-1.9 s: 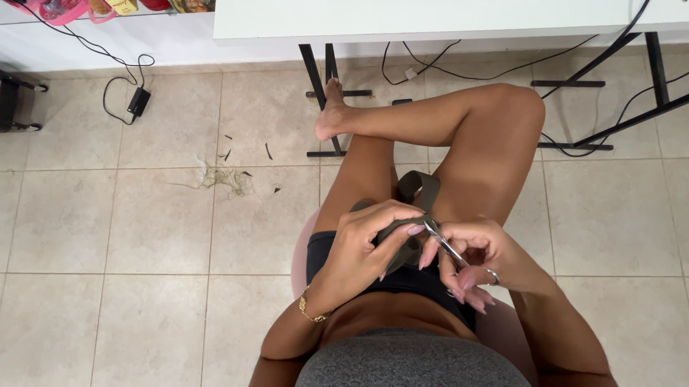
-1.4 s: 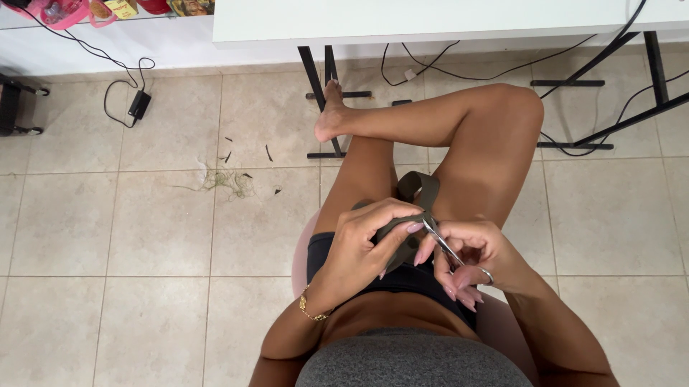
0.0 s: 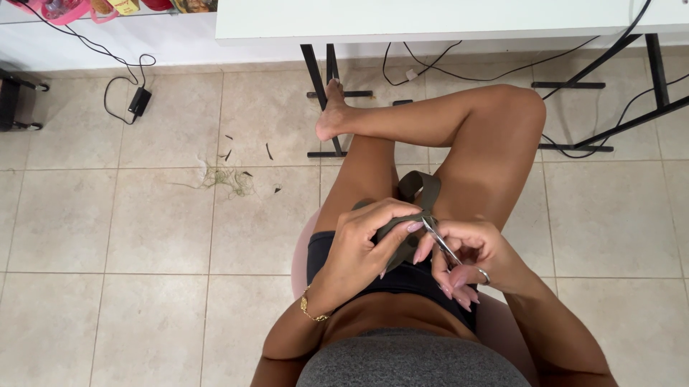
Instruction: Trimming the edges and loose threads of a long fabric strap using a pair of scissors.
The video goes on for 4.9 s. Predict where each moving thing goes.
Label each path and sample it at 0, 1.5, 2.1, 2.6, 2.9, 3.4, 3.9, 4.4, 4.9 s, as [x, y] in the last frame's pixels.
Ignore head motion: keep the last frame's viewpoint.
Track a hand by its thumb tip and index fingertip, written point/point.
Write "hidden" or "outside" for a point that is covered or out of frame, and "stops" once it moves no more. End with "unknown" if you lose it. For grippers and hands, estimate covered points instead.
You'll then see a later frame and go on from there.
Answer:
long olive-green fabric strap: [410, 219] [430, 212] [431, 212] [432, 214] [427, 215] [421, 223] stops
silver metal scissors: [448, 249] [489, 230] [477, 233] [481, 237] [492, 228] [498, 230] [445, 271] [447, 259] [485, 246]
left hand: [412, 218]/[424, 214] [418, 218]/[423, 227] [426, 229]/[432, 235] [420, 232]/[428, 239] [415, 224]/[417, 218] [422, 222]/[416, 224] [415, 215]/[425, 205] [417, 217]/[424, 218] [433, 218]/[434, 226]
right hand: [449, 286]/[423, 260] [446, 222]/[456, 227] [453, 222]/[453, 238] [448, 219]/[457, 240] [434, 213]/[452, 198] [442, 224]/[456, 209] [425, 314]/[422, 298] [436, 290]/[420, 282] [449, 216]/[451, 212]

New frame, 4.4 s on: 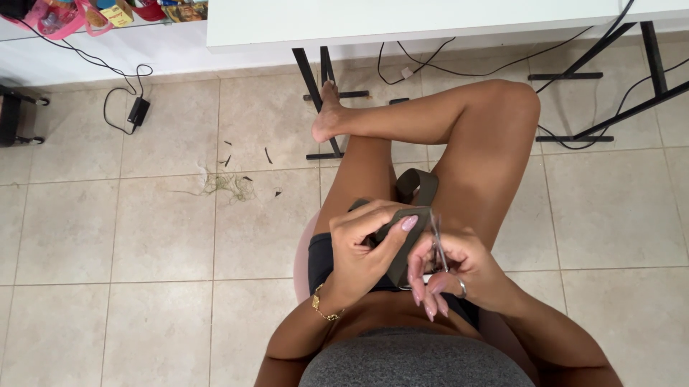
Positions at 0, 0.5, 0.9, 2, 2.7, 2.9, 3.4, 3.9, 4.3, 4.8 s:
long olive-green fabric strap: [415, 221] [417, 221] [419, 220] [413, 216] [412, 215] [413, 215] [416, 221] [409, 207] [401, 205] [420, 192]
silver metal scissors: [441, 256] [480, 241] [483, 238] [437, 254] [434, 254] [436, 254] [451, 248] [457, 231] [479, 214] [487, 200]
left hand: [410, 215]/[418, 216] [426, 216]/[428, 224] [427, 218]/[425, 227] [416, 214]/[421, 220] [415, 213]/[421, 217] [419, 215]/[422, 217] [418, 211]/[424, 214] [413, 216]/[413, 233] [431, 227]/[417, 212] [411, 182]/[408, 187]
right hand: [431, 287]/[417, 280] [443, 213]/[445, 209] [452, 208]/[454, 208] [421, 297]/[407, 285] [415, 292]/[405, 279] [419, 294]/[407, 281] [427, 290]/[417, 273] [415, 237]/[430, 204] [435, 209]/[431, 192] [440, 203]/[453, 189]

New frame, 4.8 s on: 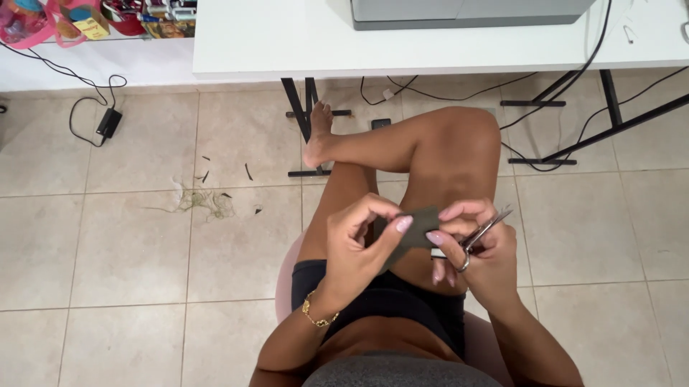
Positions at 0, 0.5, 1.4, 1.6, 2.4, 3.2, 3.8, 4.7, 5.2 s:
long olive-green fabric strap: [413, 227] [393, 206] [393, 219] [395, 221] [397, 235] [396, 240] [395, 250] [395, 252] [401, 250]
silver metal scissors: [477, 234] [422, 238] [430, 250] [433, 252] [440, 258] [430, 254] [427, 258] [429, 261] [445, 251]
left hand: [407, 219]/[404, 224] [406, 199]/[414, 189] [407, 210]/[419, 208] [409, 216]/[422, 209] [418, 233]/[427, 228] [407, 225]/[412, 223] stops
right hand: [432, 236]/[444, 222] [412, 283]/[398, 267] [434, 286]/[400, 282] [438, 290]/[401, 286] [457, 292]/[413, 297] [439, 301]/[408, 247] [436, 292]/[407, 244] [450, 300]/[402, 252] [464, 291]/[425, 235]

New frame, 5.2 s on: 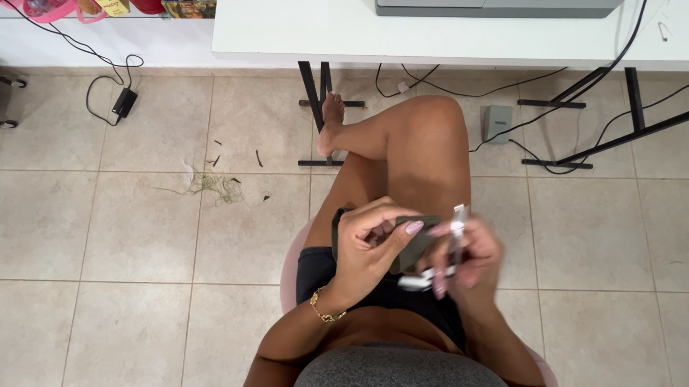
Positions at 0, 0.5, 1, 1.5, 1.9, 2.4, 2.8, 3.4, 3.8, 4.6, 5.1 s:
silver metal scissors: [454, 247] [435, 257] [439, 253] [452, 251] [440, 259] [446, 255] [441, 256] [485, 229] [480, 237] [478, 226] [474, 228]
left hand: [418, 222]/[425, 219] [416, 222]/[424, 216] [421, 222]/[427, 217] [414, 218]/[426, 213] [417, 222]/[430, 214] [418, 221]/[429, 217] [416, 221]/[428, 213] [422, 223]/[435, 216] [427, 224]/[432, 220] [426, 216]/[423, 204] [392, 198]/[392, 200]
right hand: [472, 288]/[435, 230] [448, 294]/[414, 254] [445, 289]/[416, 246] [457, 286]/[430, 236] [445, 296]/[416, 251] [453, 287]/[423, 245] [453, 292]/[416, 252] [438, 224]/[456, 200] [449, 204]/[451, 205] [427, 219]/[433, 212] [430, 217]/[430, 224]

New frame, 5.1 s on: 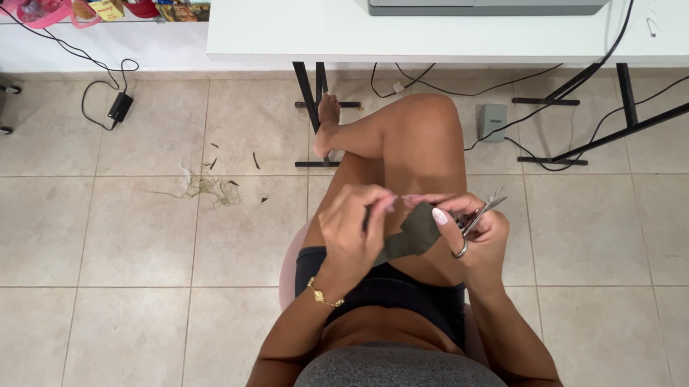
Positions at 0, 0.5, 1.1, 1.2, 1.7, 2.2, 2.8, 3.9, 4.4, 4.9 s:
long olive-green fabric strap: [412, 233] [427, 220] [477, 226] [478, 226] [468, 199] [461, 199] [439, 192] [445, 193] [440, 192] [438, 200]
silver metal scissors: [472, 221] [499, 207] outside outside [641, 141] [564, 155] [513, 246] [466, 218] [503, 222] [506, 244]
left hand: [390, 193]/[390, 195] [446, 255]/[404, 262] [408, 307]/[417, 299] [410, 303]/[417, 297] [416, 276]/[426, 237] [465, 213]/[491, 224] [447, 203]/[433, 239] [446, 216]/[419, 241] [436, 213]/[409, 241] [439, 212]/[405, 246]
right hand: [427, 211]/[427, 219] [457, 187]/[464, 184] [669, 116]/[657, 121] [668, 114]/[651, 123] [573, 120]/[568, 133] [485, 146]/[494, 146] [455, 207]/[464, 200] [440, 217]/[471, 218] [478, 204]/[491, 209] [464, 212]/[466, 213]

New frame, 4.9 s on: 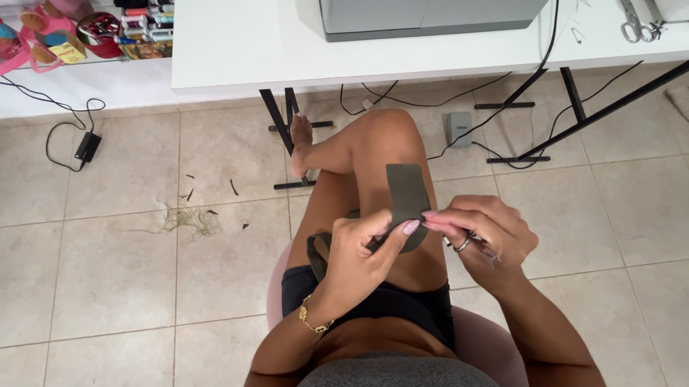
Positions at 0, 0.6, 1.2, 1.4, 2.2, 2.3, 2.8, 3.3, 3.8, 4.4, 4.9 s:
long olive-green fabric strap: [407, 206] [406, 204] [402, 203] [399, 202] [386, 193] [384, 192] [378, 193] [377, 196] [379, 196] [393, 204] [388, 210]
silver metal scissors: [474, 241] [443, 227] [454, 220] [476, 224] [430, 192] [426, 194] [413, 214] [411, 216] [417, 219] [460, 172] [452, 225]
left hand: [409, 218]/[381, 254] [409, 223]/[392, 255] [404, 223]/[384, 256] [400, 221]/[377, 253] [391, 205]/[382, 231] [388, 205]/[378, 228] [382, 207]/[371, 232] [382, 209]/[381, 225] [380, 213]/[383, 223] [401, 216]/[403, 223] [391, 213]/[385, 235]
right hand: [432, 215]/[434, 216] [414, 235]/[438, 216] [430, 225]/[440, 215] [448, 210]/[448, 203] [425, 211]/[424, 164] [420, 209]/[418, 179] [408, 223]/[413, 202] [407, 216]/[411, 199] [414, 221]/[421, 203] [417, 178]/[451, 173] [406, 235]/[443, 225]

